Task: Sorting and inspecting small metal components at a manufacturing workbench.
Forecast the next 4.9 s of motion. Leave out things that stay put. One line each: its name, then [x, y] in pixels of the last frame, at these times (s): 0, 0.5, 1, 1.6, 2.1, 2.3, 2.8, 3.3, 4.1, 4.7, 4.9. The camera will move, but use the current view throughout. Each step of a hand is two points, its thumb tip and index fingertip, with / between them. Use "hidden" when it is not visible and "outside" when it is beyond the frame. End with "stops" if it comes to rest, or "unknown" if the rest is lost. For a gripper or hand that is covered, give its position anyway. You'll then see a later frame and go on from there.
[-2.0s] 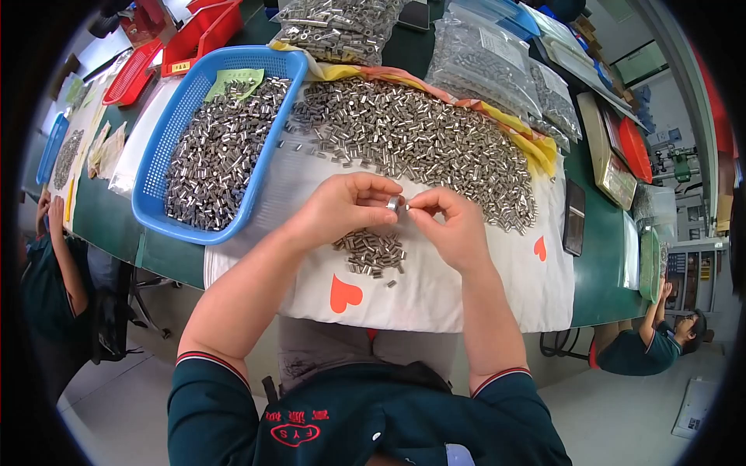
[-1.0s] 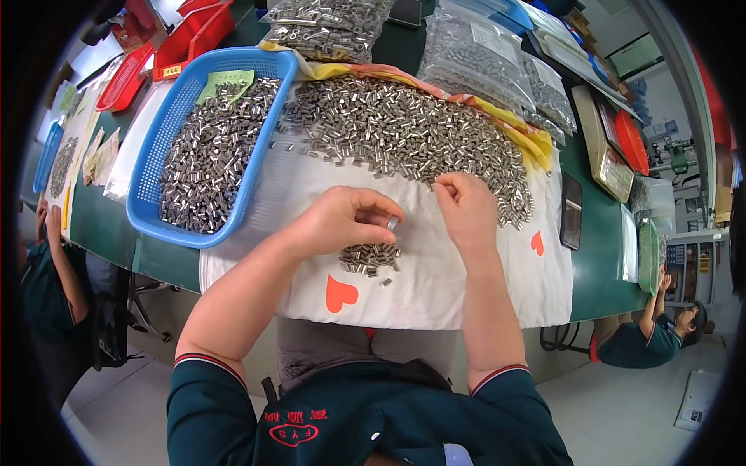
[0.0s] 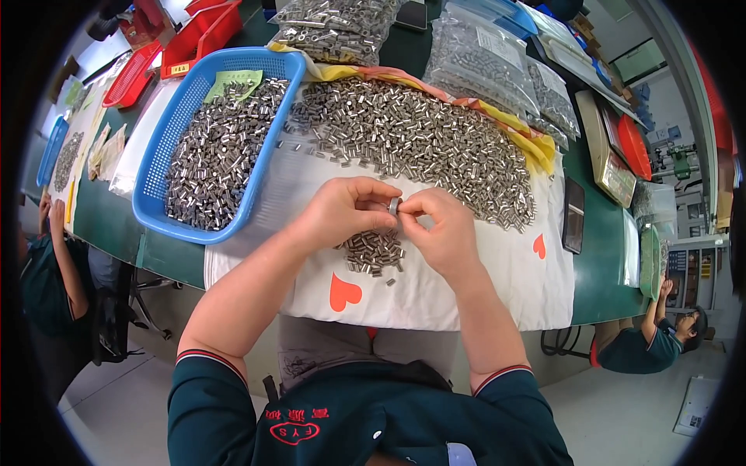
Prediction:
silver metal ring gauge: [394, 206] [396, 218] [395, 219] [397, 204] [404, 215] [399, 222] [404, 238] [406, 237] [390, 202] [395, 194] [396, 197]
small metal sleeve: hidden hidden [423, 197] [402, 206] [410, 215] hidden hidden hidden hidden hidden hidden
small metal sleeve: hidden hidden hidden hidden hidden hidden hidden hidden [421, 183] [402, 194] [403, 197]
left hand: [390, 220]/[397, 197] [389, 234]/[401, 209] [391, 237]/[401, 213] [391, 216]/[398, 192] [400, 231]/[408, 206] [396, 237]/[406, 213] [399, 252]/[410, 228] [401, 252]/[411, 228] [386, 215]/[399, 190] [391, 207]/[398, 185] [392, 209]/[401, 185]
right hand: [405, 215]/[406, 210] [438, 198]/[439, 191] [432, 199]/[432, 196] [408, 210]/[408, 204] [413, 219]/[413, 213] [437, 210]/[441, 204] [455, 213]/[457, 209] [444, 202]/[447, 198] [425, 187]/[422, 179] [406, 202]/[407, 195] [408, 205]/[411, 199]

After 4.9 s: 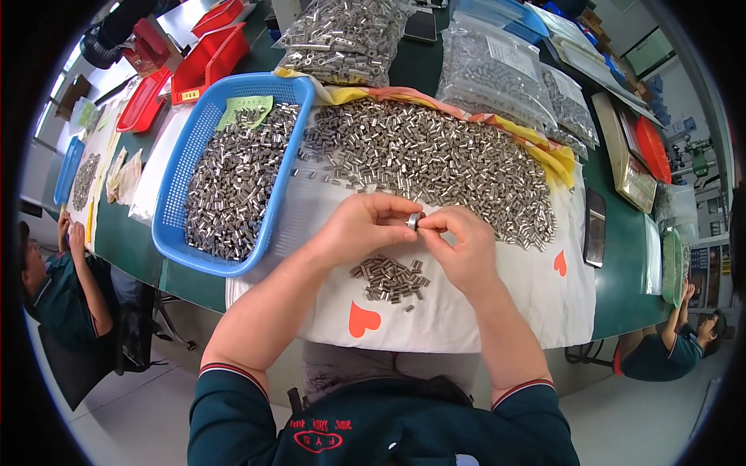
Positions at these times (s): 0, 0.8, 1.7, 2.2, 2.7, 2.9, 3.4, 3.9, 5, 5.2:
silver metal ring gauge: [414, 221] [420, 259] [416, 221] [423, 256] [419, 240] [415, 222] [415, 220] [420, 266] [414, 219] [416, 223]
small metal sleeve: hidden [464, 218] [422, 224] hidden hidden hidden hidden hidden hidden hidden
small metal sleeve: hidden hidden hidden hidden [440, 210] [435, 217] [421, 221] hidden hidden hidden
left hand: [410, 234]/[418, 208] [410, 278]/[426, 254] [412, 235]/[418, 209] [417, 268]/[429, 243] [414, 259]/[425, 237] [413, 237]/[420, 209] [412, 233]/[416, 208] [415, 281]/[426, 257] [412, 232]/[418, 207] [414, 236]/[420, 211]
right hand: [425, 230]/[428, 225] [475, 223]/[476, 217] [426, 231]/[429, 224] [470, 204]/[471, 196] [449, 213]/[449, 208] [444, 221]/[442, 216] [427, 229]/[428, 222] [466, 207]/[466, 200] [430, 227]/[428, 222] [430, 232]/[431, 226]

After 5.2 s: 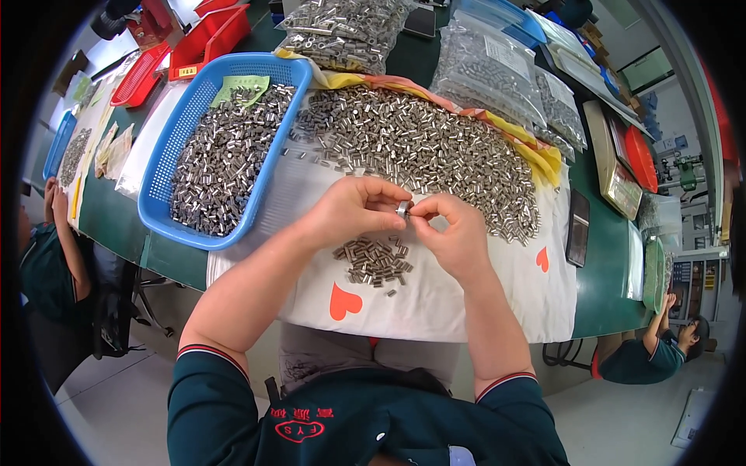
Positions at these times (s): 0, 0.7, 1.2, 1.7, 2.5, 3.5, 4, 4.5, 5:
silver metal ring gauge: [403, 210] [404, 208] [407, 231] [406, 235] [403, 208] [407, 232] [401, 215] [400, 205] [394, 211]
small metal sleeve: hidden hidden hidden [434, 202] [408, 208] hidden hidden hidden hidden
small metal sleeve: hidden hidden hidden hidden hidden hidden [426, 199] [407, 205] [403, 212]
left hand: [400, 222]/[407, 199] [401, 223]/[408, 199] [403, 243]/[413, 218] [399, 250]/[411, 229] [399, 220]/[404, 197] [403, 248]/[414, 223] [399, 233]/[409, 207] [397, 219]/[404, 194] [392, 224]/[398, 200]
right hand: [416, 219]/[418, 213] [417, 218]/[417, 210] [431, 216]/[433, 207] [442, 204]/[441, 201] [414, 215]/[415, 211] [439, 195]/[439, 190] [434, 204]/[434, 201] [415, 214]/[412, 205] [411, 221]/[413, 213]

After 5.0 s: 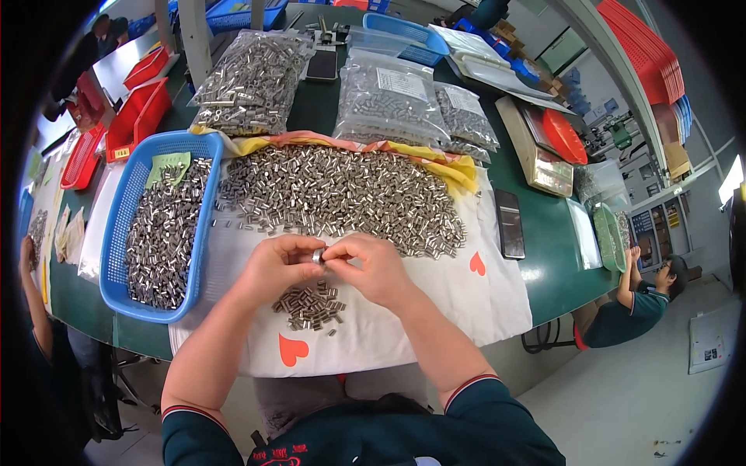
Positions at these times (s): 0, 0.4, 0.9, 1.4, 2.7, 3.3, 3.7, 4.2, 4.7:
silver metal ring gauge: [318, 256] [327, 284] [331, 272] [319, 251] [336, 280] [324, 254] [321, 251] [325, 254] [332, 272]
small metal sleeve: hidden hidden hidden hidden hidden [344, 244] [328, 250] [330, 254] hidden
left hand: [318, 268]/[320, 245] [326, 294]/[332, 270] [329, 289]/[335, 266] [322, 268]/[326, 243] [336, 299]/[342, 271] [324, 273]/[328, 249] [320, 264]/[325, 239] [323, 266]/[329, 241] [333, 288]/[338, 263]
right hand: [334, 262]/[334, 255] [347, 245]/[347, 237] [343, 235]/[342, 233] [344, 246]/[344, 241] [343, 236]/[349, 233] [350, 245]/[351, 240] [333, 256]/[331, 248] [338, 260]/[337, 254] [349, 232]/[353, 230]

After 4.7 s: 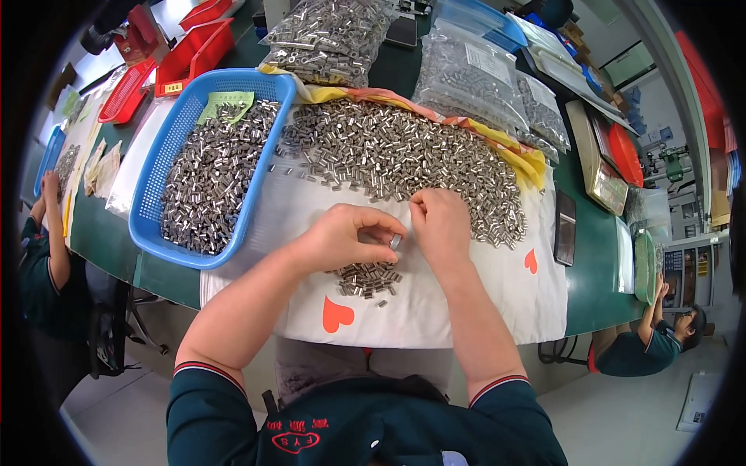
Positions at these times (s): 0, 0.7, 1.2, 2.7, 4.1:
silver metal ring gauge: [395, 242] [392, 219] [388, 221] [388, 232] [387, 219]
small metal sleeve: hidden [408, 216] [393, 222] hidden hidden
left hand: [393, 259]/[402, 233] [389, 234]/[397, 211] [386, 232]/[390, 210] [386, 245]/[395, 220] [386, 231]/[391, 209]
right hand: [415, 204]/[419, 203] [413, 221]/[412, 214] [401, 228]/[405, 226] [399, 235]/[404, 220] [398, 228]/[403, 225]

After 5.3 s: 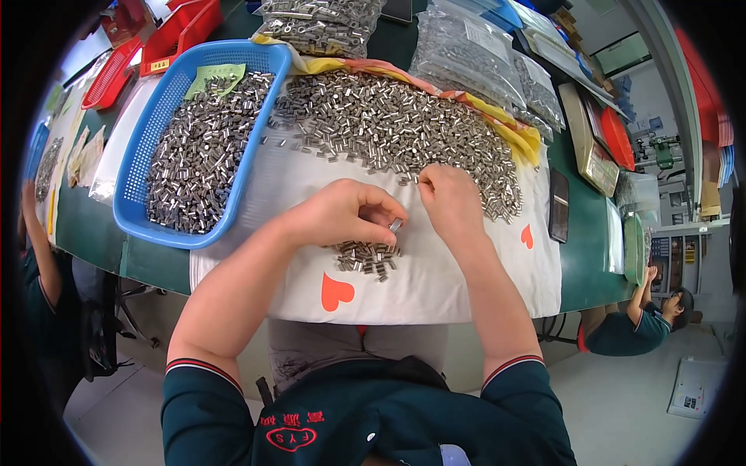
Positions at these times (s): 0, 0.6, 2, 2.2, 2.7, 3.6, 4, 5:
silver metal ring gauge: [395, 226] [383, 184] [381, 207] [385, 198] [387, 192] [390, 210] [394, 210] [389, 193]
small metal sleeve: hidden hidden hidden [398, 187] [394, 192] [396, 212] hidden hidden
small metal sleeve: hidden hidden hidden hidden hidden hidden [401, 176] [394, 195]
left hand: [391, 242]/[399, 219] [381, 198]/[388, 171] [380, 223]/[390, 199] [379, 217]/[391, 192] [385, 205]/[390, 180] [392, 226]/[397, 202] [392, 228]/[398, 203] [385, 208]/[389, 183]
right hand: [426, 186]/[428, 183] [418, 178]/[414, 168] [400, 192]/[400, 185] [406, 192]/[405, 187] [400, 200]/[399, 192] [405, 213]/[406, 203] [409, 181]/[412, 176] [400, 201]/[401, 194]

